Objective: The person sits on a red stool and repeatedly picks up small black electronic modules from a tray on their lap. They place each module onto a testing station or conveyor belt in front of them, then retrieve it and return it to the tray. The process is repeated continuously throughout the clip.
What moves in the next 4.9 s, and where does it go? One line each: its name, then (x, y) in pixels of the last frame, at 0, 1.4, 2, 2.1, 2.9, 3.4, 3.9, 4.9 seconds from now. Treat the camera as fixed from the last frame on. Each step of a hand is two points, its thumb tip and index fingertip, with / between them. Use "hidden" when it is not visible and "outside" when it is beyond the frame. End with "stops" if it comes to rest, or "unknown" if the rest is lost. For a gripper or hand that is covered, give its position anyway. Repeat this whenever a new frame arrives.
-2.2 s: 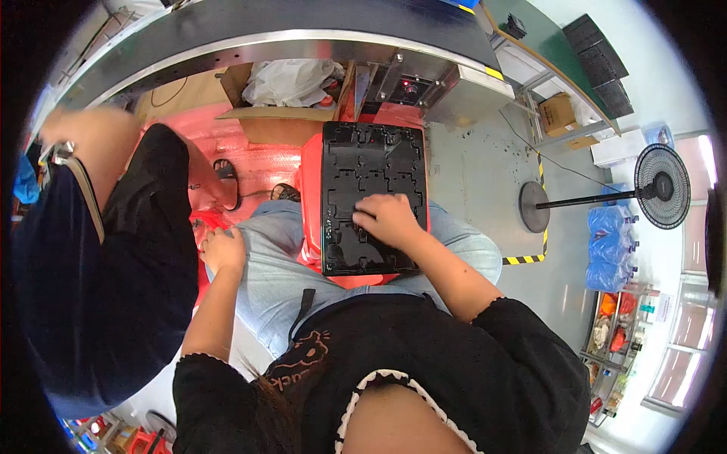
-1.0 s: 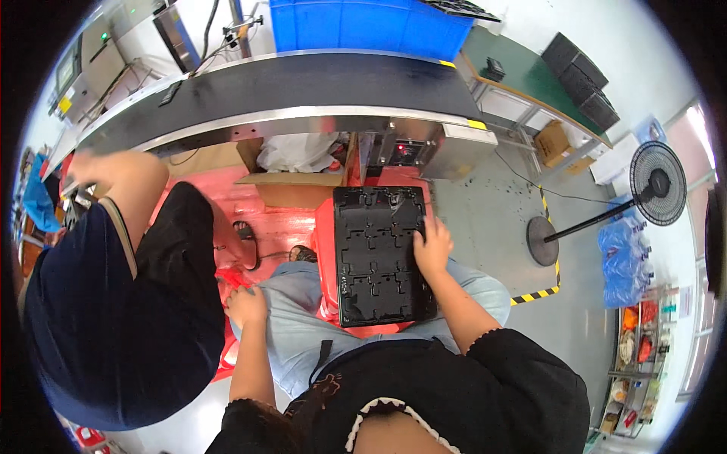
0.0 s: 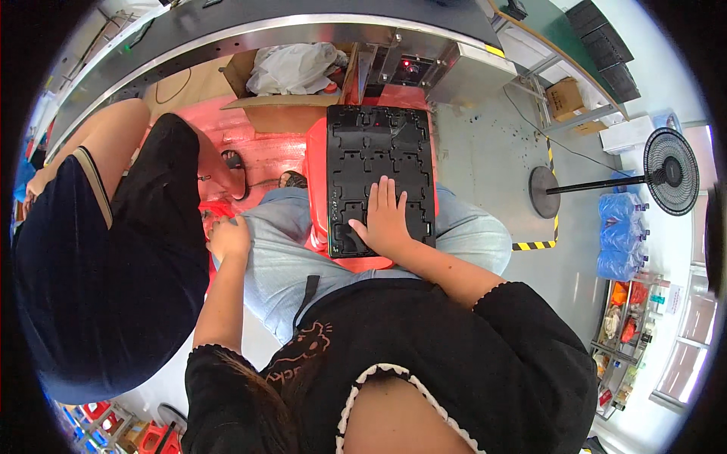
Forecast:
flat black battery module: hidden outside (355, 137) (352, 137) (350, 125) stops
flat black battery module: hidden hidden hidden hidden outside (409, 134) (401, 139) (405, 125)
flat black battery module: hidden hidden hidden hidden outside outside (389, 136) (378, 124)
left hand: (237, 216)/(226, 222) (297, 187)/(290, 189) (297, 186)/(290, 189) (296, 187)/(289, 190) outside outside (382, 156)/(401, 108) (293, 24)/(307, 3)
right hand: (356, 218)/(375, 184) outside (349, 120)/(344, 112) (348, 114)/(346, 105) outside (409, 121)/(402, 115) (400, 154)/(404, 131) outside

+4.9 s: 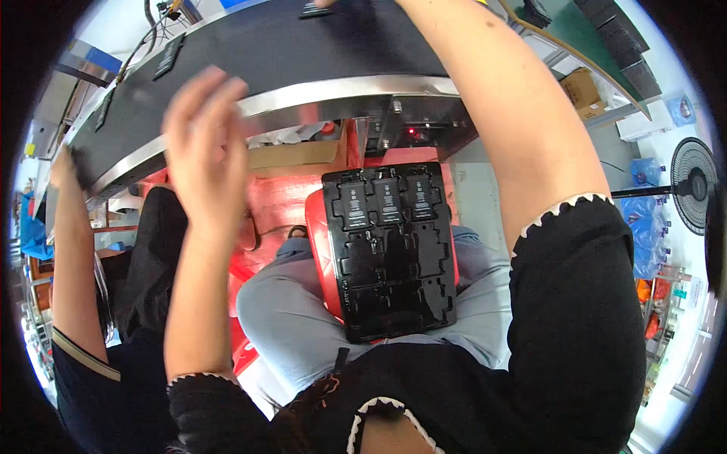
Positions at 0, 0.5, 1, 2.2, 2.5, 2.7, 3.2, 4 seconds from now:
flat black battery module: (316, 10) (370, 135) (385, 262) (392, 257) stops
flat black battery module: (169, 56) (202, 52) hidden (358, 264) stops
flat black battery module: (103, 110) hidden hidden hidden (299, 54) (414, 228) (423, 247) (424, 252)
flat black battery module: hidden hidden hidden (138, 85) (152, 67) (169, 93) (239, 181) (366, 308)
left hand: (237, 115)/(243, 82) (204, 49)/(217, 3) unknown
right hand: outside (396, 121)/(380, 100) (384, 246)/(374, 238) (294, 11)/outside (339, 25)/(325, 12) (433, 213)/(408, 190) (426, 227)/(420, 217) (434, 238)/(422, 217)

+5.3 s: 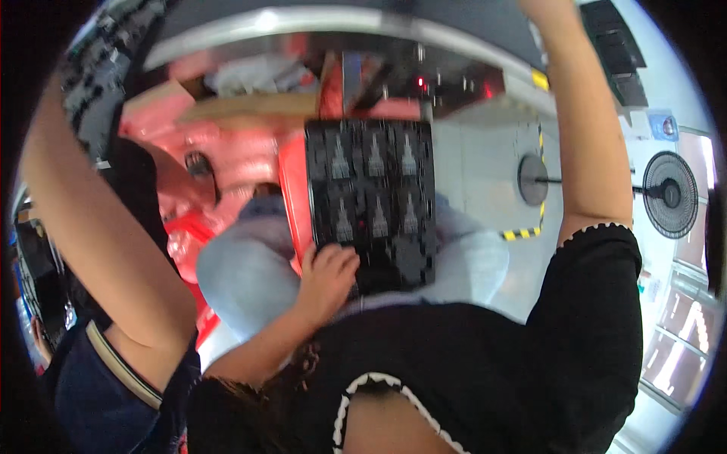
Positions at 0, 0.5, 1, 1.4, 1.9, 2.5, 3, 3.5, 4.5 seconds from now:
empty black plastic tray: (102, 74) (102, 74) (102, 74) (102, 74) (359, 4) (451, 112) (515, 138) (542, 112) (607, 191)
flat black battery module: hidden (384, 269) (384, 262) (381, 261) (377, 258) (127, 113) (74, 201) (98, 180) (98, 217)
left hand: (351, 281)/(358, 260) (358, 282)/(366, 253) (376, 283)/(387, 263) (392, 256)/(395, 237) (370, 239)/(371, 227) (93, 139)/(108, 108) (63, 203)/(65, 185) (89, 186)/(89, 157) (92, 219)/(91, 195)
right hand: outside (390, 250)/(378, 233) (413, 207)/(405, 189) (422, 228)/(423, 223) (497, 75)/(471, 71) (526, 167)/(514, 153) (541, 179)/(532, 166) (552, 179)/(541, 163) (570, 189)/(563, 174)

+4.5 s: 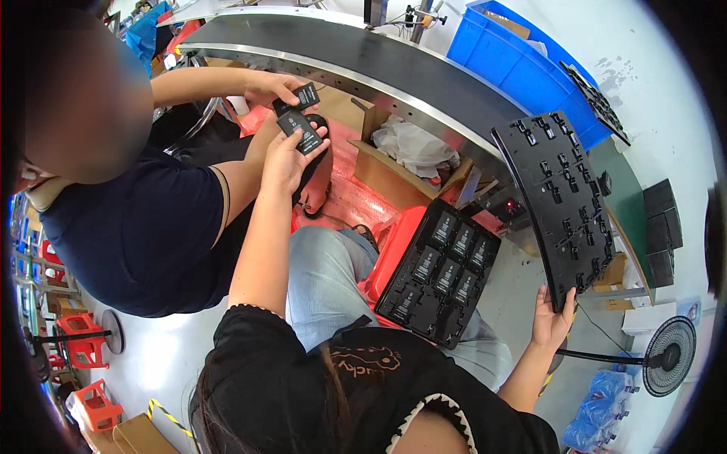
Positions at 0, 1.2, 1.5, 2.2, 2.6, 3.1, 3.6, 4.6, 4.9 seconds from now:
empty black plastic tray: (559, 202) (557, 292) (571, 303) (582, 295) (575, 276) (425, 219) (296, 250) (287, 253) (293, 257)
left hand: (299, 127)/(306, 118) (402, 304)/(412, 287) (412, 294)/(424, 275) (424, 286)/(435, 257) (427, 272)/(430, 245) (334, 226)/(347, 224) (264, 254)/(280, 265) (259, 267)/(269, 274) (260, 267)/(260, 271)
right hand: (574, 294)/(571, 281) (574, 323)/(572, 306) (578, 329)/(578, 314) (581, 333)/(582, 318) (577, 336)/(582, 317) (471, 322)/(458, 307) (612, 190)/(617, 199) (623, 182)/(616, 191) (621, 179)/(613, 186)

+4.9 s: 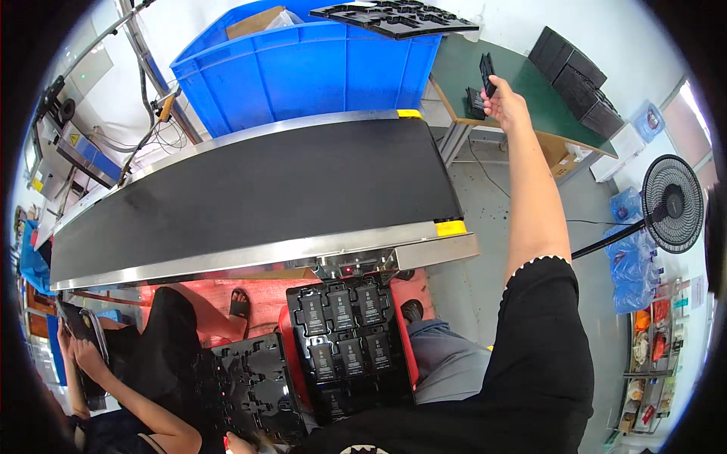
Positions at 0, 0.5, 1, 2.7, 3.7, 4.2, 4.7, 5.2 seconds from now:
empty black plastic tray: (252, 392) (248, 396) (264, 385) (261, 381) (262, 381) (264, 380) (265, 381) (298, 403)
flat black battery module: (487, 74) (480, 92) (501, 72) (363, 383) (366, 386) (366, 386) (366, 386) hidden
left hand: (231, 430)/(235, 429) (227, 432)/(235, 432) (234, 432)/(243, 431) (214, 407)/(219, 400) (212, 404)/(216, 400) (212, 405)/(218, 400) (214, 404)/(221, 398) (227, 404)/(233, 389)
right hand: (488, 75)/(483, 91) (473, 98)/(489, 100) (500, 85)/(509, 97) (361, 405)/(384, 393) (397, 397)/(388, 377) (381, 398)/(367, 366) (368, 386)/(366, 364) (350, 383)/(349, 380)

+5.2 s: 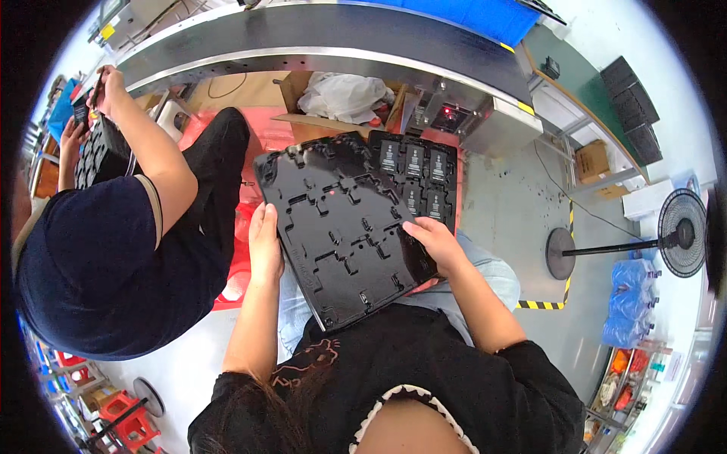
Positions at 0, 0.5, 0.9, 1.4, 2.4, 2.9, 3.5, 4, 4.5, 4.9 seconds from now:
black plastic battery tray: (420, 193) (420, 193) (420, 193) (420, 193) hidden hidden hidden (462, 245) (481, 273) (467, 270)
empty black plastic tray: (344, 227) (409, 211) (417, 205) (418, 202) (421, 201) (429, 202) (433, 205) (504, 250) (506, 283) (494, 278)
left hand: (268, 205)/(280, 196) (373, 239)/(352, 208) (382, 222)/(362, 198) (384, 223)/(367, 209) (396, 196)/(394, 205) (412, 224)/(407, 204) (413, 240)/(409, 210) (473, 303)/(467, 279) (379, 272)/(382, 261) (355, 276)/(371, 253)
right hand: (406, 219)/(398, 225) (450, 246)/(457, 253) (459, 240)/(464, 250) (461, 237)/(468, 243) (465, 229)/(468, 237) (472, 219)/(470, 232) (482, 202)/(471, 211) (541, 257)/(528, 262) (537, 294)/(524, 300) (529, 285)/(520, 291)

